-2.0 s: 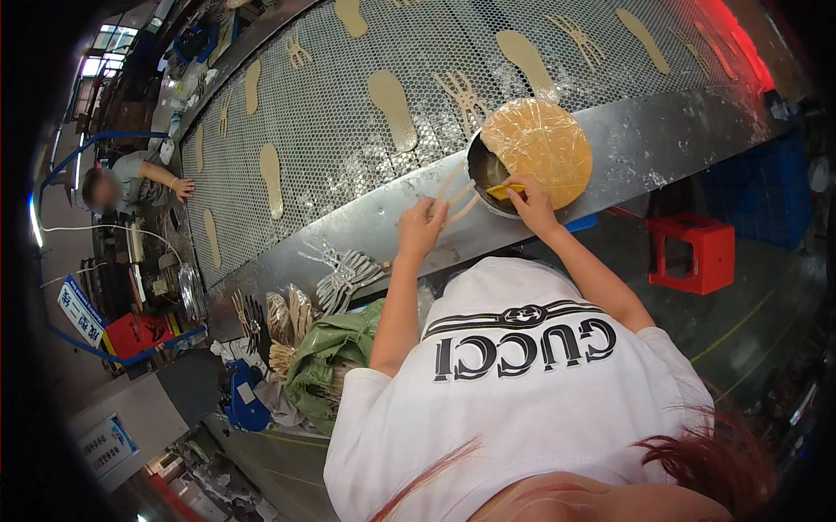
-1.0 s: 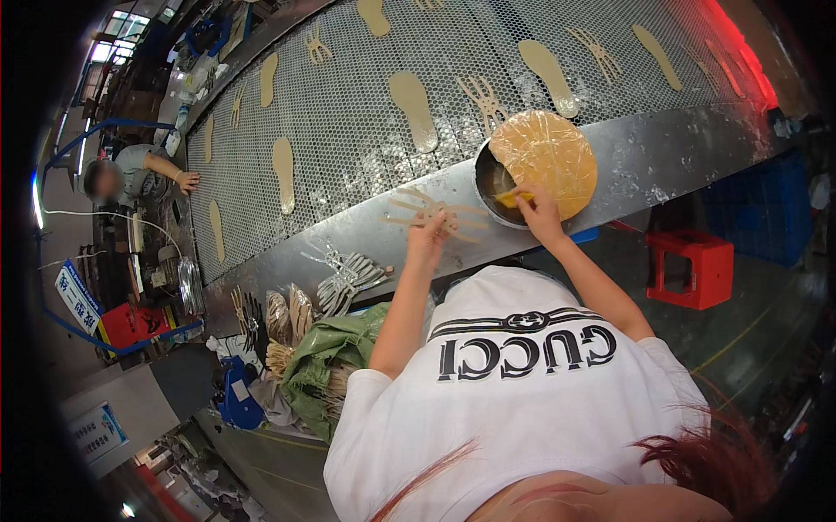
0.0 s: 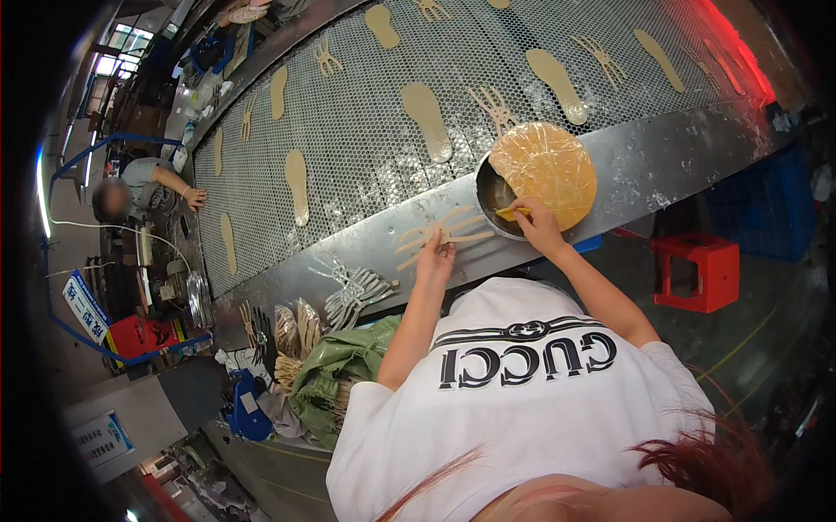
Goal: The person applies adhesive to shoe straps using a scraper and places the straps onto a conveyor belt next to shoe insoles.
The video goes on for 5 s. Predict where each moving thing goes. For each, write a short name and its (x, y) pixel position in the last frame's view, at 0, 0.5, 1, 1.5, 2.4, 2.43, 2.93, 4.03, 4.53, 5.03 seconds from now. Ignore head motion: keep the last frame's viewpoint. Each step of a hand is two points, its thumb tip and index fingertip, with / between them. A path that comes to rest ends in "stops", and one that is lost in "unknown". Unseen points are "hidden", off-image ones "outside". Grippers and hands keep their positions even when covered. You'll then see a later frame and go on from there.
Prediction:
yellow glue scraper: (512, 213) (503, 211) (488, 213) (489, 216) (472, 217) (470, 218) (481, 208) (493, 206) stops
beige and silver shoe strap: (441, 236) (436, 237) (423, 235) (403, 240) (371, 236) (359, 227) (303, 170) stops
left hand: (435, 230)/(436, 230) (433, 231)/(432, 230) (426, 228)/(421, 226) (404, 231)/(403, 229) (380, 218)/(374, 216) (372, 210)/(367, 206) (335, 244)/(308, 237) (356, 281)/(338, 278) stops
right hand: (519, 209)/(516, 205) (509, 209)/(507, 204) (499, 208)/(496, 205) (498, 212)/(496, 209) (476, 205)/(475, 201) (476, 207)/(474, 203) (491, 200)/(489, 194) (506, 198)/(504, 194) stops

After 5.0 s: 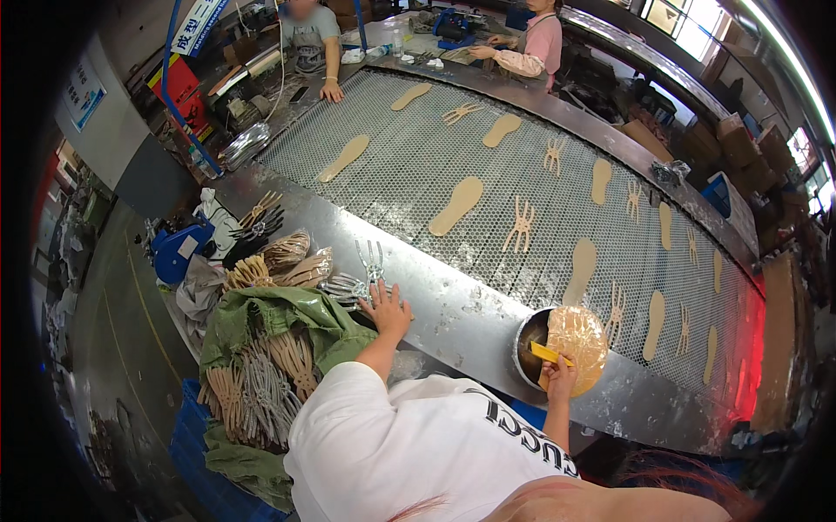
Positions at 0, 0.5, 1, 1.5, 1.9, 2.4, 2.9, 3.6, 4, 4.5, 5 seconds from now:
yellow glue scraper: (549, 354) (547, 352) (545, 351) (541, 352) (539, 349) (534, 346) (531, 344) (526, 341) (522, 340) (516, 336) (517, 335)
beige and silver shoe strap: (374, 270) (374, 270) (374, 270) (374, 270) (374, 270) (401, 260) (392, 259) (392, 259) (391, 258) (387, 256) (385, 255)
stack of silver shoe straps: (355, 291) (355, 291) (355, 291) (355, 291) (356, 293) (387, 285) (388, 284) (367, 256) stops

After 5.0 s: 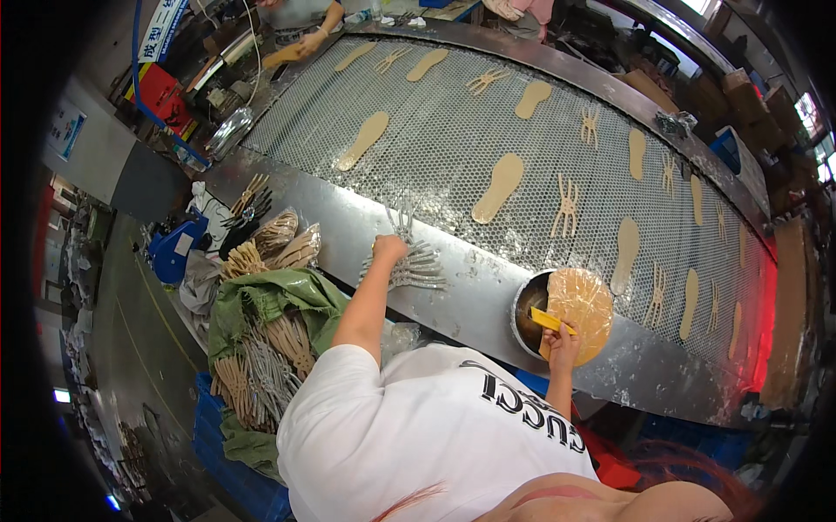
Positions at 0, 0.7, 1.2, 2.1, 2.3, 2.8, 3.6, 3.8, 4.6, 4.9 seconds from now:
yellow glue scraper: (549, 320) (547, 321) (546, 321) (542, 319) (540, 318) (536, 316) (529, 312) (528, 310) (511, 308) (511, 308)
beige and silver shoe strap: (401, 238) (373, 237) (402, 267) (441, 275) (436, 270) (451, 283) (443, 287) (441, 287) (448, 287) (441, 287)
left hand: (399, 245)/(394, 245) (379, 245)/(374, 244) (403, 269)/(414, 254) (433, 286)/(440, 276) (431, 279)/(436, 272) (454, 283)/(456, 283) (446, 277)/(440, 289) (445, 277)/(438, 288) (448, 286)/(453, 281) (447, 286)/(452, 281)
right hand: (564, 324)/(564, 320) (562, 325)/(563, 320) (562, 324)/(562, 319) (555, 322)/(555, 317) (554, 321)/(554, 315) (550, 320)/(550, 313) (544, 316)/(544, 309) (542, 315)/(543, 308) (508, 315)/(511, 306) (517, 317)/(522, 309)

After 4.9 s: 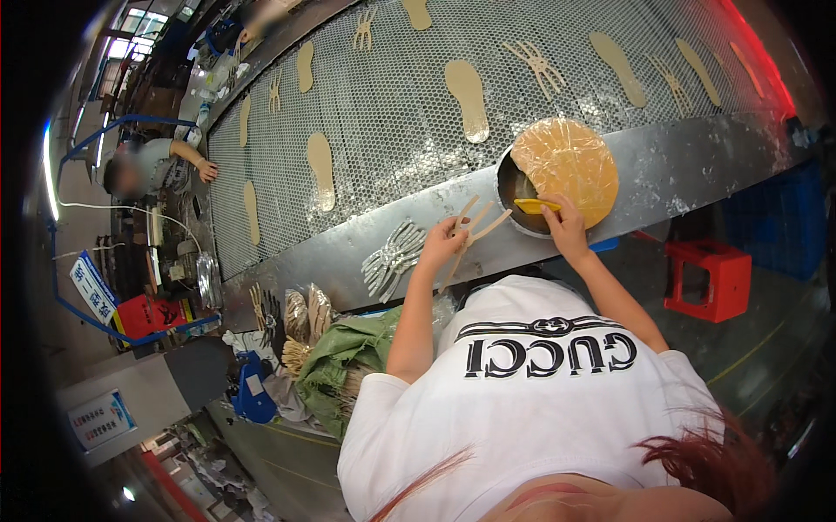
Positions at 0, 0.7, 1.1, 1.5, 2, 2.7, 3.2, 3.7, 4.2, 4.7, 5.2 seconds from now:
yellow glue scraper: (534, 206) (535, 212) (520, 208) (527, 207) (516, 211) (530, 198) (520, 205) (521, 201) (524, 204) (508, 206) (527, 206)
beige and silver shoe strap: (464, 238) (470, 230) (477, 226) (480, 231) (481, 233) (469, 217) (453, 223) (463, 219) (447, 224) (460, 213) (428, 198)
left hand: (467, 233)/(468, 224) (467, 230)/(472, 216) (473, 231)/(463, 197) (474, 236)/(469, 201) (471, 240)/(472, 207) (449, 221)/(443, 222) (438, 228)/(430, 232) (446, 225)/(443, 221) (434, 227)/(432, 223) (445, 217)/(444, 214) (417, 193)/(411, 187)
right hand: (546, 210)/(544, 200) (544, 212)/(543, 203) (532, 207)/(531, 200) (534, 208)/(532, 200) (527, 207)/(526, 200) (538, 198)/(536, 193) (530, 201)/(528, 197) (527, 201)/(526, 192) (530, 203)/(527, 196) (517, 208)/(513, 198) (536, 202)/(531, 196)

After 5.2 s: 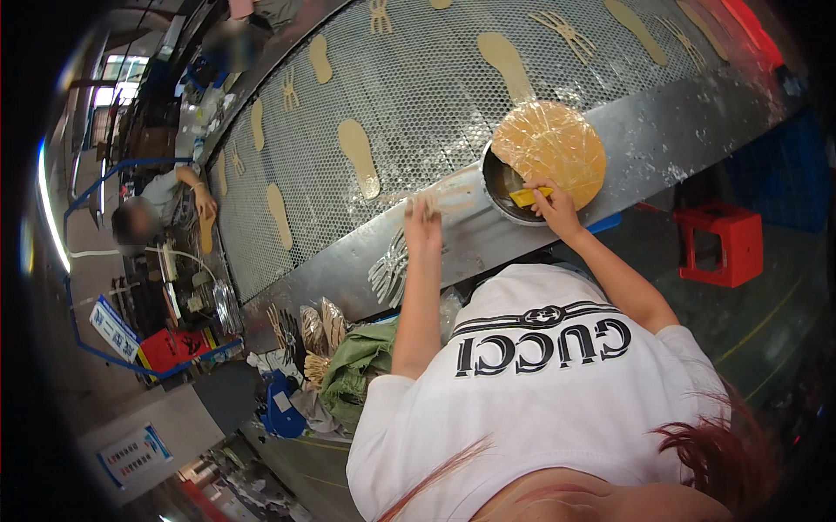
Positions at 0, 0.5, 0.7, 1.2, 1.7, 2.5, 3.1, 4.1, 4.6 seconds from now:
yellow glue scraper: (529, 196) (536, 191) (533, 188) (537, 189) (538, 191) (527, 182) (518, 196) (519, 199) (509, 203)
beige and silver shoe strap: (426, 205) (471, 84) stops
beige and silver shoe strap: hidden hidden hidden hidden hidden (417, 235) (447, 231) (466, 236) (469, 236)
stack of silver shoe straps: (396, 268) (396, 268) (396, 268) (405, 260) (407, 251) (407, 258) (399, 260) stops
left hand: (421, 197)/(415, 192) (421, 217)/(379, 208) (424, 264)/(392, 248) (419, 257)/(392, 248) (425, 251)/(399, 240) (426, 227)/(420, 216) (460, 223)/(458, 225) (469, 237)/(466, 235) (474, 237)/(471, 239)
right hand: (537, 191)/(532, 186) (543, 184)/(537, 180) (541, 177)/(534, 176) (546, 177)/(540, 176) (545, 179)/(540, 178) (540, 179)/(530, 173) (520, 198)/(518, 192) (519, 199)/(516, 195) (509, 201)/(508, 195)

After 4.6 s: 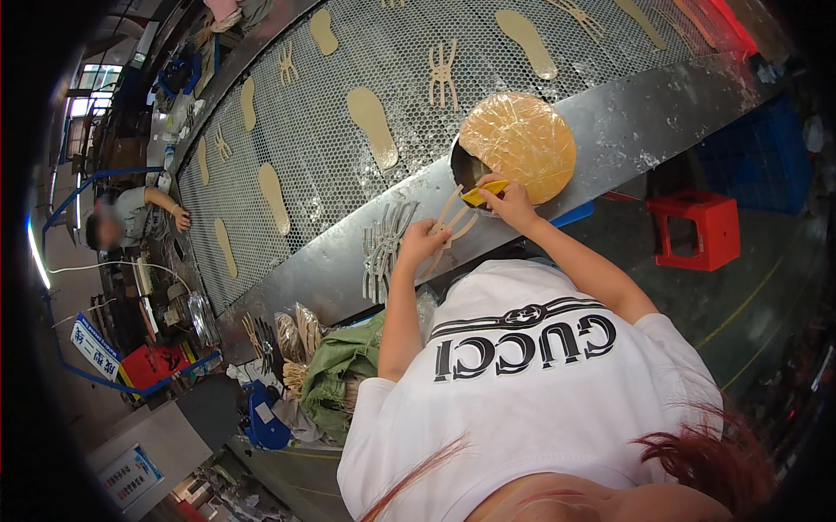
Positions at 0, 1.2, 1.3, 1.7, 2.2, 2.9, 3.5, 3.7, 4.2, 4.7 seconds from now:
yellow glue scraper: (483, 193) (487, 184) (484, 189) (470, 191) (475, 195) (469, 196) (467, 202) (470, 208) (465, 197) (474, 194)
beige and silver shoe strap: (444, 230) (401, 230) (411, 225) (427, 229) (401, 221) (384, 221) (356, 215) (313, 177) (310, 168) (310, 168)
stack of silver shoe straps: (384, 248) (384, 248) (384, 248) (384, 248) (384, 248) (384, 248) (384, 248) (384, 248) (384, 248) (365, 248)
left hand: (449, 231)/(446, 233) (401, 220)/(394, 212) (406, 219)/(400, 212) (421, 221)/(419, 218) (395, 217)/(393, 213) (378, 215)/(379, 212) (350, 201)/(351, 199) (308, 175)/(316, 171) (376, 260)/(360, 249) (356, 244)/(354, 239)
right hand: (483, 191)/(481, 186) (487, 187)/(484, 182) (487, 189)/(484, 183) (472, 193)/(471, 186) (472, 196)/(470, 189) (468, 198)/(466, 193) (467, 202)/(465, 196) (468, 207)/(465, 202) (467, 197)/(464, 191) (476, 195)/(471, 190)

